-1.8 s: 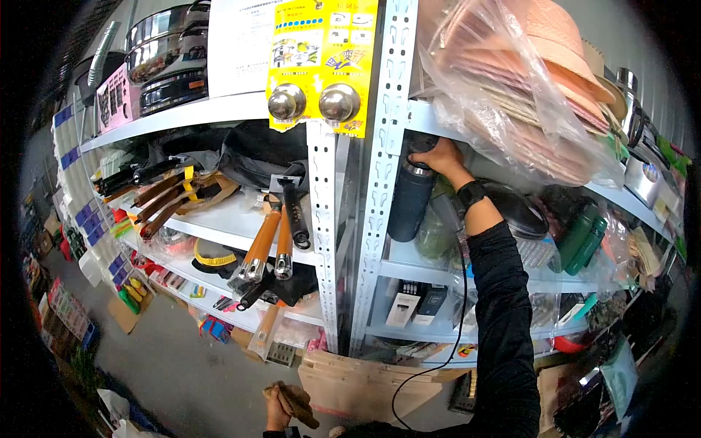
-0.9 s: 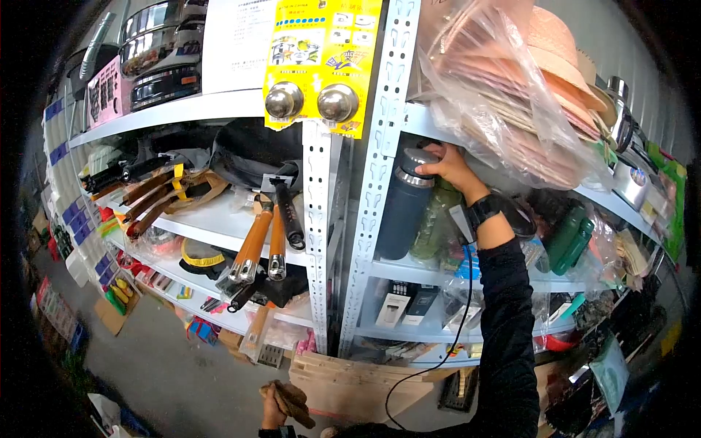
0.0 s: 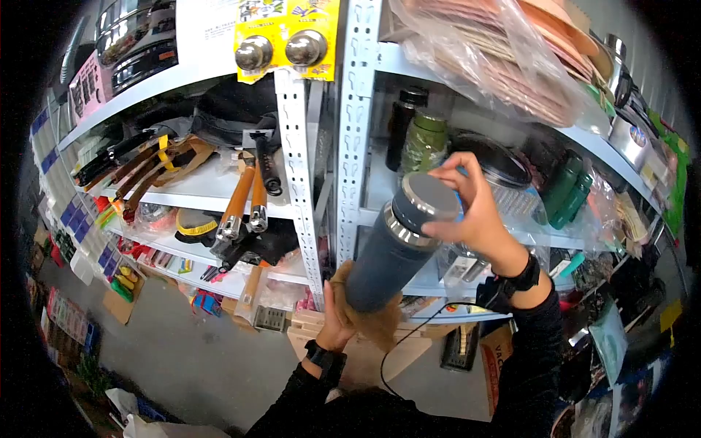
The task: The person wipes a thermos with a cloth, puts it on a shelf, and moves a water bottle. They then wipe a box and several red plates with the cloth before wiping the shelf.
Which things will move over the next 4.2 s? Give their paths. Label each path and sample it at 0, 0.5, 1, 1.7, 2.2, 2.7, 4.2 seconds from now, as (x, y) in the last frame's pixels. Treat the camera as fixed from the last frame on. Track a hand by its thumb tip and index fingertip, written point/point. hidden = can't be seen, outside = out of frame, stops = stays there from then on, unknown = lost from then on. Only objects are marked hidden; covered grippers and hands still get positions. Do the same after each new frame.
dark blue thermos: (394, 247) (493, 311) (517, 316) (510, 352) (482, 423) (504, 423) (600, 352)
brown cloth: (370, 318) (426, 319) (529, 293) (439, 356) (467, 406) (550, 383) (629, 321)
left hand: (325, 279)/(352, 263) (435, 312)/(438, 293) (543, 311)/(546, 283) (440, 337)/(448, 333) (461, 430)/(492, 397) (528, 420)/(551, 386) (623, 326)/(631, 328)
right hand: (422, 230)/(444, 166) (462, 338)/(490, 305) (475, 339)/(500, 312) (481, 384)/(510, 341) outside/(487, 414) (475, 437)/(516, 433) (596, 360)/(606, 344)

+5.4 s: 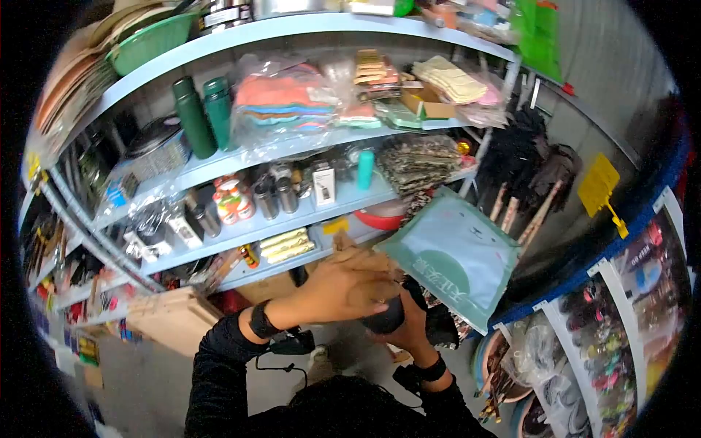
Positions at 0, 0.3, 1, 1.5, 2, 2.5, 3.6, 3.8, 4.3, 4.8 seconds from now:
dark blue thermos: (383, 315) (339, 328) (221, 325) (165, 298) (165, 282) (160, 243) (118, 278) (107, 290) (103, 284) (97, 263)
brown cloth: (361, 268) (305, 285) (164, 291) (113, 285) (132, 262) (126, 239) (126, 322) (107, 325) (84, 309) (110, 304)
left hand: (379, 298)/(392, 267) (337, 305)/(339, 296) (180, 304)/(183, 299) (131, 298)/(121, 277) (135, 262)/(139, 263) (132, 238)/(125, 224) (121, 314)/(126, 303) (101, 322)/(109, 313) (84, 313)/(85, 301) (93, 292)/(109, 278)
right hand: (369, 330)/(394, 283) (349, 346)/(355, 304) (237, 343)/(222, 308) (177, 314)/(151, 284) (181, 298)/(160, 267) (158, 275)/(168, 233) (116, 302)/(123, 273) (105, 311)/(113, 282) (102, 311)/(109, 283) (94, 285)/(101, 256)

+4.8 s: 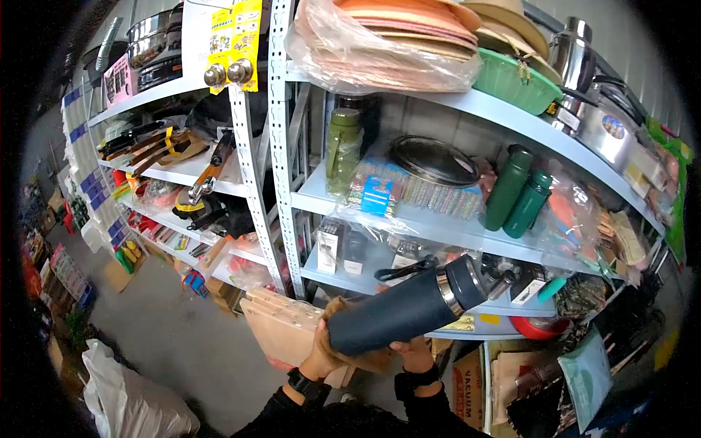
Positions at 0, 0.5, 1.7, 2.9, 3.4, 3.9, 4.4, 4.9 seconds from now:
dark blue thermos: (403, 308) (402, 277) (273, 310) (316, 323) (369, 340) (361, 359) (346, 342) (329, 351)
brown cloth: (348, 348) (327, 285) (236, 344) (275, 284) (335, 318) (348, 312) (342, 286) (292, 314)
left hand: (325, 322)/(348, 307) (331, 300)/(333, 277) (216, 289)/(245, 290) (273, 294)/(296, 275) (337, 296)/(356, 288) (361, 353)/(371, 315) (357, 310)/(362, 297) (316, 296)/(323, 292)
right hand: (392, 340)/(400, 295) (420, 281)/(412, 269) (263, 337)/(296, 297) (277, 339)/(330, 315) (337, 361)/(393, 333) (335, 367)/(385, 337) (338, 358)/(359, 327) (323, 365)/(330, 334)

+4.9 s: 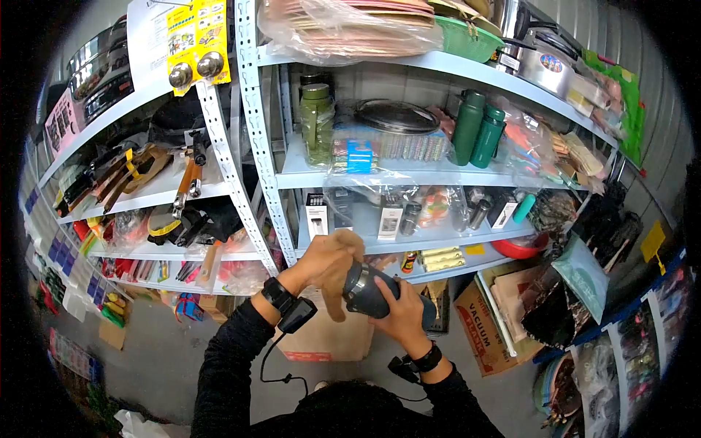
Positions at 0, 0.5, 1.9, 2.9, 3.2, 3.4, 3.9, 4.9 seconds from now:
dark blue thermos: (380, 296) (353, 283) (311, 254) (303, 182) (287, 130) (291, 130) (285, 129) (281, 128)
brown cloth: (337, 274) (316, 274) (277, 308) (255, 250) (232, 253) (227, 250) (227, 251) (220, 263)
left hand: (355, 247)/(358, 243) (322, 257)/(316, 237) (254, 268)/(277, 255) (252, 241)/(248, 230) (231, 242)/(229, 236) (227, 242)/(227, 234) (224, 239)/(225, 235) (215, 253)/(211, 245)
right hand: (376, 314)/(379, 278) (331, 310)/(374, 260) (284, 292)/(299, 247) (280, 196)/(308, 163) (265, 141)/(302, 117) (273, 142)/(305, 116) (267, 133)/(296, 112) (273, 92)/(289, 82)

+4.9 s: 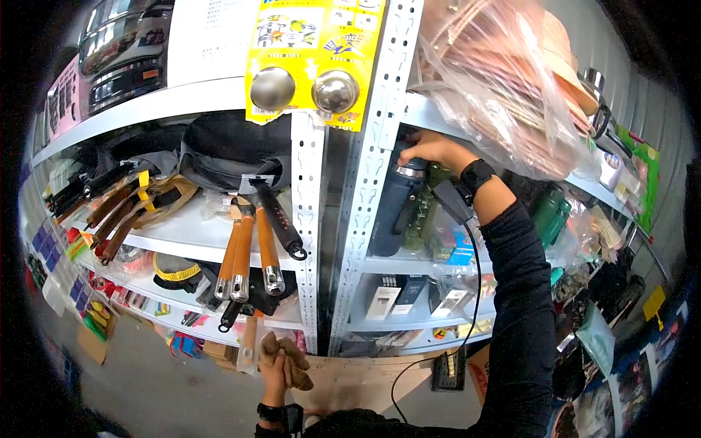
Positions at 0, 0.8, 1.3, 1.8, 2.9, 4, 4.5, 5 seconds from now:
dark blue thermos: (395, 208) (397, 177) (394, 184) stops
left hand: (283, 351)/(272, 336) (286, 351)/(276, 337) (286, 350)/(275, 338) (286, 353)/(277, 340) (283, 357)/(277, 346) (284, 357)/(277, 346) (277, 364)/(272, 357) (275, 363)/(270, 356)
right hand: (404, 161)/(409, 147) (413, 146)/(414, 141) (404, 150)/(409, 133) (403, 154)/(395, 135) (426, 182)/(433, 146) (416, 173)/(435, 145) (387, 146)/(405, 123) (393, 149)/(406, 123)

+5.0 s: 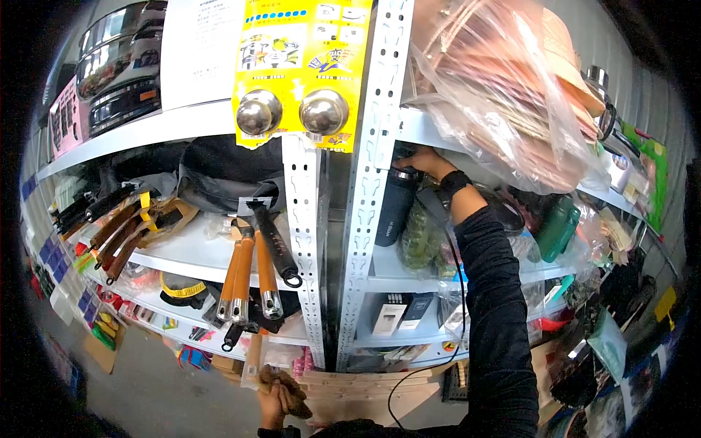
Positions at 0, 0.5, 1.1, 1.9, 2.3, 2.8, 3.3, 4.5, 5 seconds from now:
brown cloth: (287, 391) (303, 391) (368, 386) (402, 392) (417, 382) (372, 383) (324, 396) (286, 408) (292, 410)
tall dark green thermos: (553, 224) (553, 224) (553, 224) (548, 228) (561, 232) (600, 269) (436, 250) (395, 220) (394, 217)
left hand: (278, 381)/(273, 374) (297, 377)/(301, 373) (368, 375)/(367, 363) (389, 381)/(388, 379) (408, 371)/(404, 366) (364, 371)/(358, 360) (321, 386)/(320, 372) (271, 395)/(270, 392) (282, 400)/(278, 393)
right hand: (393, 166)/(406, 137) (428, 207)/(447, 167) (577, 299)/(588, 279) (552, 200)/(562, 188) (565, 220)/(577, 201) (623, 250)/(641, 224) (439, 223)/(478, 194) (401, 184)/(393, 146) (389, 167)/(405, 150)

